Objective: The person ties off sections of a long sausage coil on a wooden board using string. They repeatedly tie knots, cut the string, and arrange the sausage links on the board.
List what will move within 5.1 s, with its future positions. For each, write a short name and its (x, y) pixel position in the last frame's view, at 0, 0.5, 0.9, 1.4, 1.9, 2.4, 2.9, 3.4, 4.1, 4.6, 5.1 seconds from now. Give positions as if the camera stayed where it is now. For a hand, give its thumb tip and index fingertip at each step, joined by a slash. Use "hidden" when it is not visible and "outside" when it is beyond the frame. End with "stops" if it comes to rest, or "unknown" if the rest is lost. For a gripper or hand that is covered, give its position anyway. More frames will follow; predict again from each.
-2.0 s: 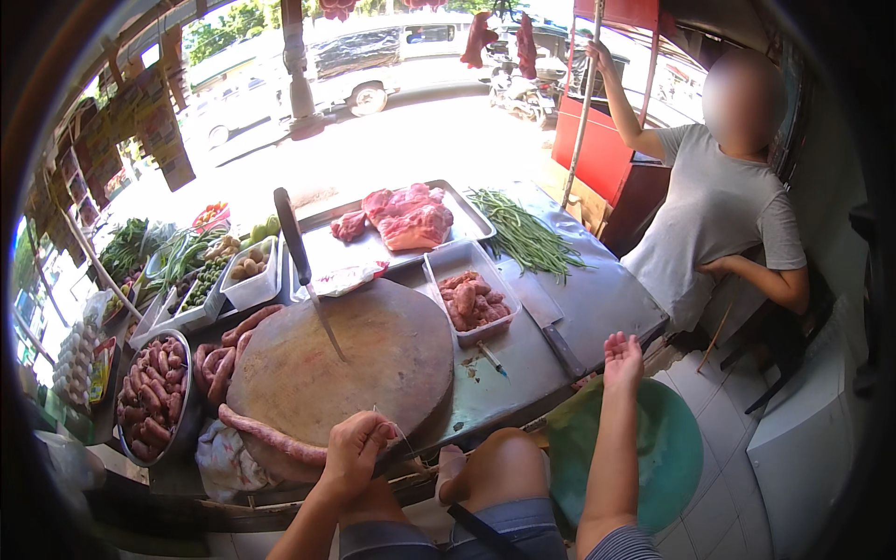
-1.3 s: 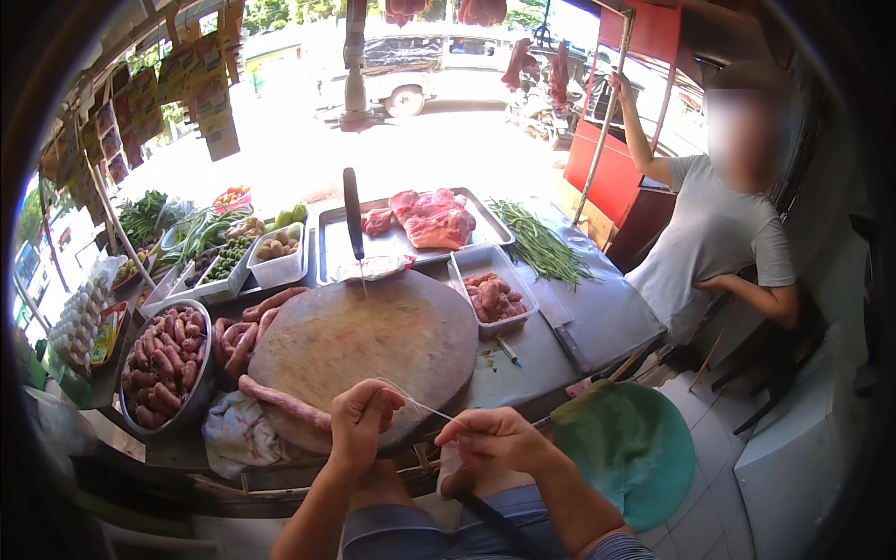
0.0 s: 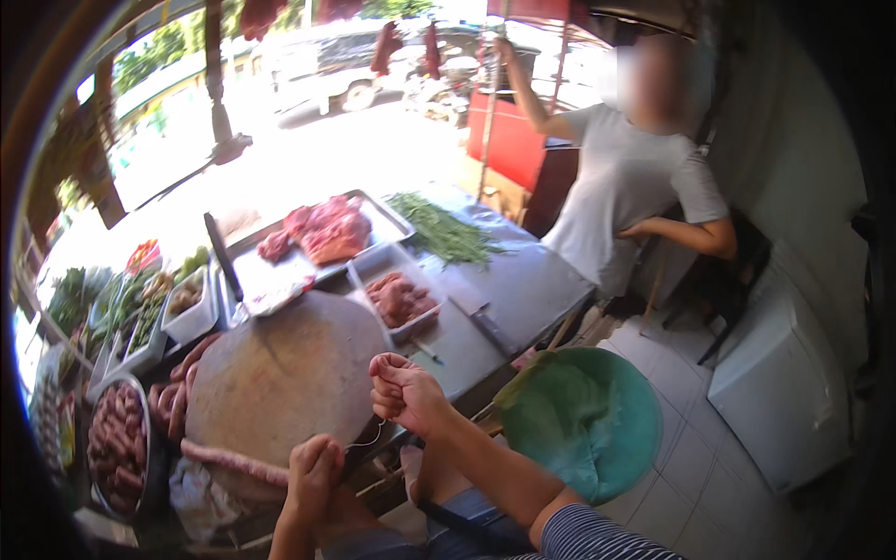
long pink sausage: (263, 472) (235, 467) (259, 451) (250, 454) stops
thin white string: (370, 441) (336, 384) (293, 341) (325, 427) (345, 375) (334, 383) (335, 386) (339, 387) (341, 387) (345, 399) hidden
left hand: (334, 444)/(338, 466) (273, 395)/(281, 412) (263, 355)/(260, 351) (326, 437)/(332, 439) (293, 407)/(308, 408) (292, 420)/(303, 410) (317, 420)/(328, 413) (329, 412)/(342, 412) (305, 406)/(319, 401) (326, 415)/(338, 426) (339, 439)/(354, 448)
right hand: (394, 342)/(388, 355) (394, 301)/(386, 314) (325, 326)/(326, 326) (328, 424)/(327, 423) (548, 306)/(540, 302) (305, 428)/(295, 414) (319, 435)/(312, 422) (345, 419)/(343, 419) (354, 425)/(357, 428) (355, 423)/(355, 419) (353, 431)/(356, 429)

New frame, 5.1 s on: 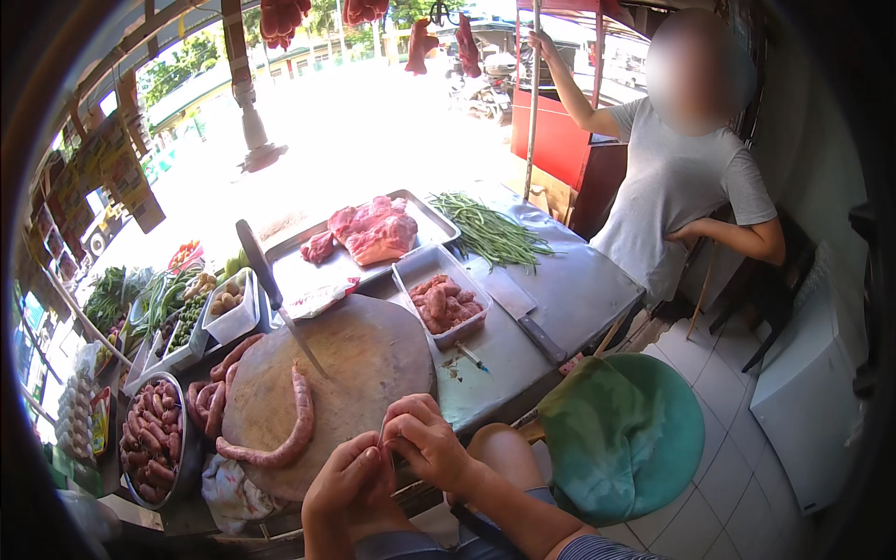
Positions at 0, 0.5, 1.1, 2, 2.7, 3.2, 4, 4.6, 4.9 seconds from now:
long pink sausage: (287, 454) (287, 454) (287, 454) (287, 454) (287, 454) (287, 454) (287, 454) (289, 451) (191, 413)
thin white string: hidden hidden hidden (359, 467) (349, 462) (341, 478) (383, 457) stops
left hand: (375, 446)/(389, 455) (402, 467)/(406, 465) (375, 458)/(377, 448) (352, 469)/(351, 469) (364, 465)/(364, 462) (360, 493)/(356, 464) (359, 470)/(392, 451) (314, 407)/(297, 392) (148, 335)/(156, 332)
right hand: (389, 439)/(393, 437) (390, 442)/(392, 438) (371, 456)/(373, 453) (369, 468)/(362, 457) (375, 454)/(377, 453) (363, 483)/(353, 485) (401, 474)/(390, 478) (390, 478)/(365, 448) (395, 476)/(368, 440)

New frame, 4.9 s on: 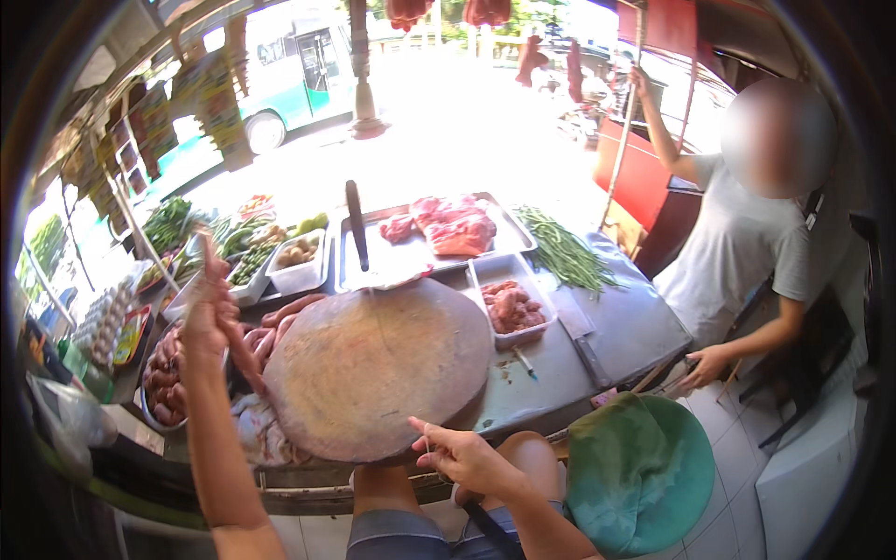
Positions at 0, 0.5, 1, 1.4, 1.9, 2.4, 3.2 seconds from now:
long pink sausage: (241, 350) (331, 440) (341, 434) (350, 432) (336, 435) stops
thin white string: (426, 438) (437, 439) (499, 426) (470, 436) (489, 408) (632, 350) (627, 392)
left hand: (218, 264)/(226, 265) (380, 443)/(369, 431) (408, 411)/(401, 390) (412, 413)/(401, 388) (404, 417)/(397, 394) stops
right hand: (429, 458)/(413, 417) (429, 455)/(420, 426) (503, 427)/(501, 406) (465, 434)/(458, 422) (486, 410)/(485, 388) (616, 348)/(619, 314) (648, 357)/(648, 330)

